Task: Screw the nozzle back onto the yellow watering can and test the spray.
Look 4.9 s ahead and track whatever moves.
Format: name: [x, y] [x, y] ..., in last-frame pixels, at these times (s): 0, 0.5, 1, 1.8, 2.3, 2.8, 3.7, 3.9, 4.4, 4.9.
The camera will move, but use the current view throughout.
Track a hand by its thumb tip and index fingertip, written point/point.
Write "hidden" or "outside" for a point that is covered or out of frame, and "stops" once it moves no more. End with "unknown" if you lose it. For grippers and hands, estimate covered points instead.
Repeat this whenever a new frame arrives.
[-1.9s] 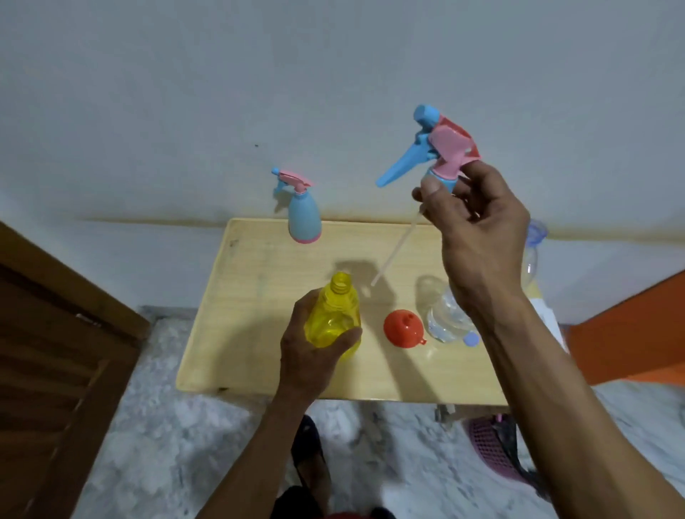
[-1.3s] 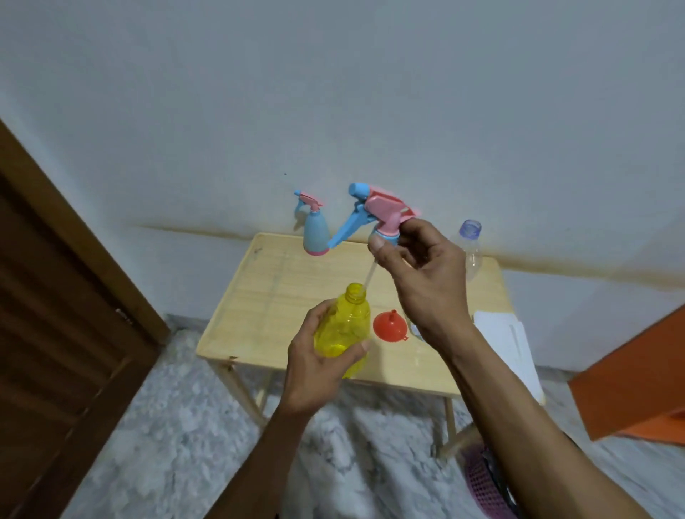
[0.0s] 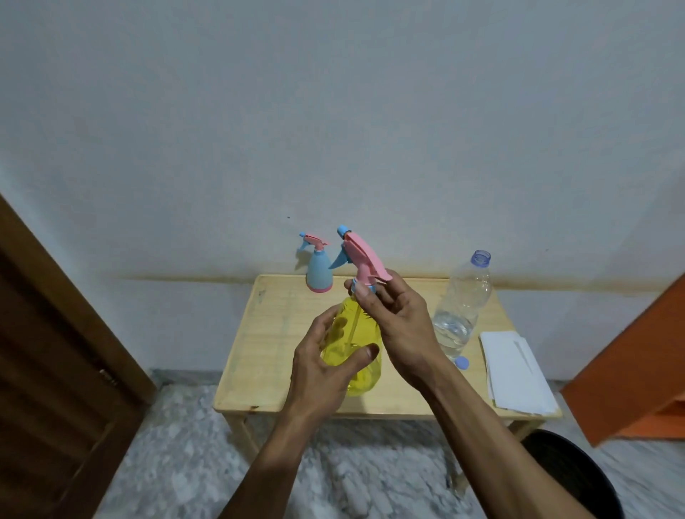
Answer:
yellow spray bottle: [352, 345] [353, 338] [347, 331] [355, 332] [359, 330] [379, 344] [407, 472] [395, 496] [385, 509] [383, 508]
pink and blue spray nozzle: [362, 256] [369, 253] [362, 253] [360, 248] [364, 248] [385, 262] [401, 365] [394, 381] [381, 388] [370, 385]
left hand: [373, 349]/[346, 305] [368, 344]/[345, 301] [361, 336]/[340, 294] [369, 338]/[348, 295] [373, 335]/[353, 292] [390, 353]/[371, 308] [326, 369]/[311, 337] [319, 370]/[302, 340] [312, 379]/[296, 350] [309, 380]/[292, 353]
right hand: [357, 287]/[357, 268] [356, 281]/[351, 268] [350, 273]/[343, 260] [359, 276]/[356, 261] [363, 270]/[358, 260] [372, 278]/[378, 264] [389, 353]/[385, 375] [385, 372]/[380, 395] [372, 382]/[374, 405] [360, 380]/[363, 401]

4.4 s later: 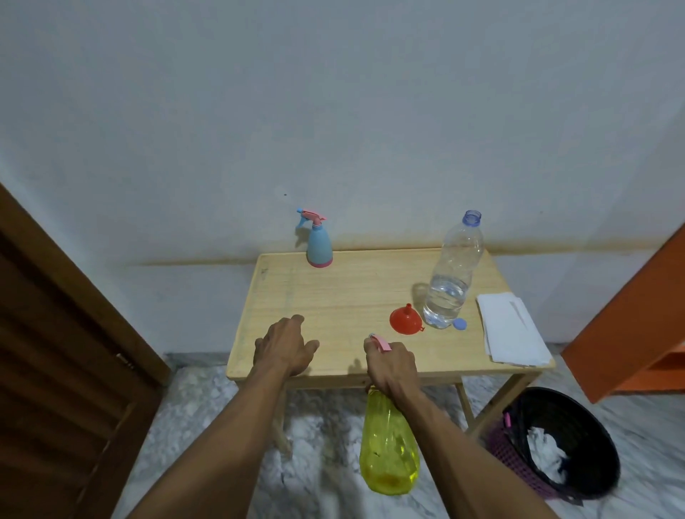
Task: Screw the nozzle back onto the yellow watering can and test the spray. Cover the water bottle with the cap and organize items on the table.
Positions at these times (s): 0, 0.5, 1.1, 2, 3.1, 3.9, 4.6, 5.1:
yellow spray bottle: [389, 447] [387, 446] [394, 445] [372, 361] [363, 253] [357, 243] [364, 244] [364, 244]
pink and blue spray nozzle: [381, 344] [370, 341] [384, 342] [388, 285] [373, 205] [362, 207] stops
left hand: [315, 339]/[299, 315] [313, 340]/[296, 318] [314, 343]/[297, 319] [340, 355]/[330, 331] [379, 254]/[362, 241] [366, 244]/[356, 238] [360, 262]/[346, 251] [393, 293]/[382, 282]
right hand: [372, 338]/[375, 360] [360, 336]/[364, 357] [371, 336]/[376, 358] [375, 273]/[371, 292] [366, 225]/[370, 217] [360, 223]/[368, 209] [375, 235]/[378, 221] [431, 305]/[428, 299]

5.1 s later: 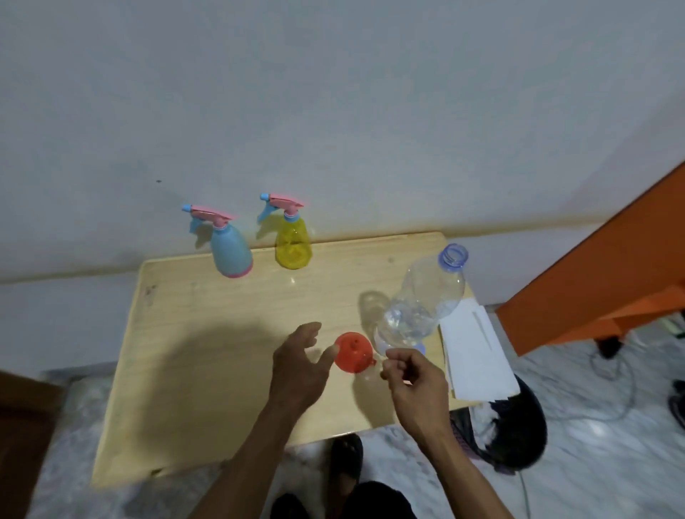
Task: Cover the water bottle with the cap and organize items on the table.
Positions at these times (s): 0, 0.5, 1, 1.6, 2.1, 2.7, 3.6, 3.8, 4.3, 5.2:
clear plastic water bottle: [422, 301] [429, 296] [429, 299] [430, 302] [435, 308] [437, 306] [446, 306] stops
blue bottle cap: [420, 348] [420, 348] [418, 351] [496, 234] [454, 255] [459, 252] [461, 253] [461, 252] [462, 251] [458, 256]
left hand: [336, 347]/[320, 326] [466, 293]/[429, 253] [461, 284]/[426, 252] [456, 288]/[429, 254] [456, 295]/[435, 258] [454, 293]/[443, 255] [461, 291]/[450, 254] [456, 293]/[435, 255] [458, 290]/[437, 253] [351, 335]/[324, 315]
right hand: [389, 365]/[385, 358] [430, 346]/[434, 332] [421, 354]/[420, 347] [502, 242]/[496, 223] [460, 261]/[441, 238] [455, 259]/[445, 235] [450, 260]/[453, 248] [453, 260]/[449, 249] [452, 258]/[450, 246] [446, 277]/[442, 250]

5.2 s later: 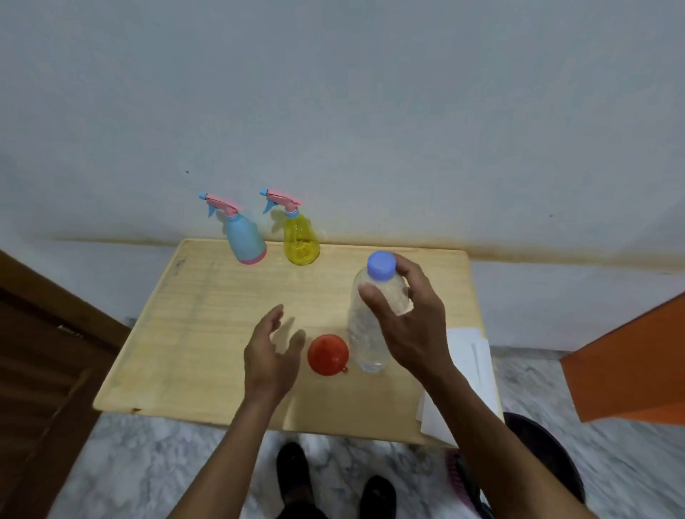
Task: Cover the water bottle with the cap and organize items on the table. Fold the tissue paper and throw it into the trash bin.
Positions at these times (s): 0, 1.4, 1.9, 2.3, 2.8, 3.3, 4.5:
clear plastic water bottle: [375, 316] [422, 213] [433, 206] stops
blue bottle cap: [381, 264] [448, 147] [459, 147] [451, 145] stops
red funnel: [327, 354] [360, 248] [375, 247] [376, 255] stops
white tissue sheet: [471, 369] [471, 369] [471, 369] [471, 369] [471, 369] [471, 369] [454, 394]
left hand: [301, 331]/[282, 307] [357, 246]/[353, 244] [374, 243]/[369, 237] [375, 247]/[369, 243] [377, 248]/[366, 239] [361, 319]/[357, 303] [471, 371]/[478, 369]
right hand: [366, 284]/[381, 258] [439, 154]/[446, 148] [451, 152]/[458, 149] [442, 150]/[451, 145] [438, 161]/[462, 149] [483, 295]/[489, 286] [474, 402]/[477, 406]

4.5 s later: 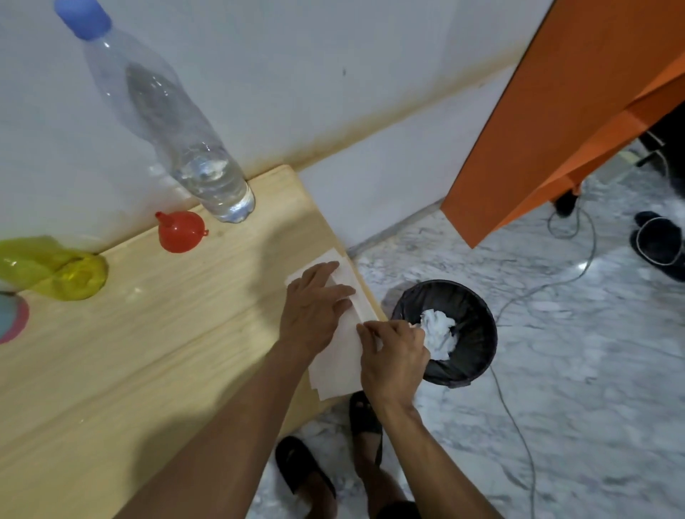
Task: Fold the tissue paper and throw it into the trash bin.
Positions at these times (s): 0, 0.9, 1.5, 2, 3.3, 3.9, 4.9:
white tissue sheet: [340, 332] [239, 312] [110, 374] [101, 384] [180, 326] [186, 324] [111, 355]
left hand: [343, 301]/[350, 294] [163, 326]/[151, 308] outside outside [108, 332]/[86, 312] [133, 343]/[119, 318] [45, 387]/[39, 364]
right hand: [360, 330]/[364, 333] [242, 298]/[243, 294] [89, 412]/[75, 358] [40, 407]/[55, 369] [165, 298]/[171, 275] [162, 328]/[177, 291] [92, 369]/[89, 334]

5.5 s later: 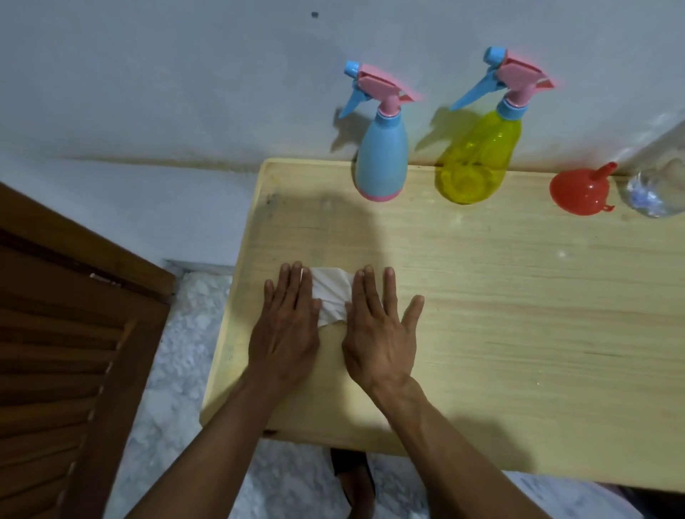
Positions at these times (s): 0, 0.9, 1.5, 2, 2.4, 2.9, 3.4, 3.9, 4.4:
white tissue sheet: [332, 293] [495, 315] [582, 362] [505, 380] [407, 367] [283, 377] [368, 406] [551, 425] [597, 448]
left hand: [311, 303]/[300, 272] [472, 329]/[457, 293] [553, 374]/[537, 333] [471, 391]/[459, 349] [383, 387]/[368, 345] [264, 398]/[252, 356] [354, 435]/[331, 386] [544, 458]/[504, 394] [587, 473]/[552, 423]
right hand: [359, 330]/[364, 281] [528, 330]/[537, 295] [615, 395]/[620, 357] [531, 410]/[549, 374] [427, 393]/[451, 355] [298, 411]/[316, 369] [386, 438]/[401, 390] [574, 456]/[582, 410] [631, 482]/[639, 446]

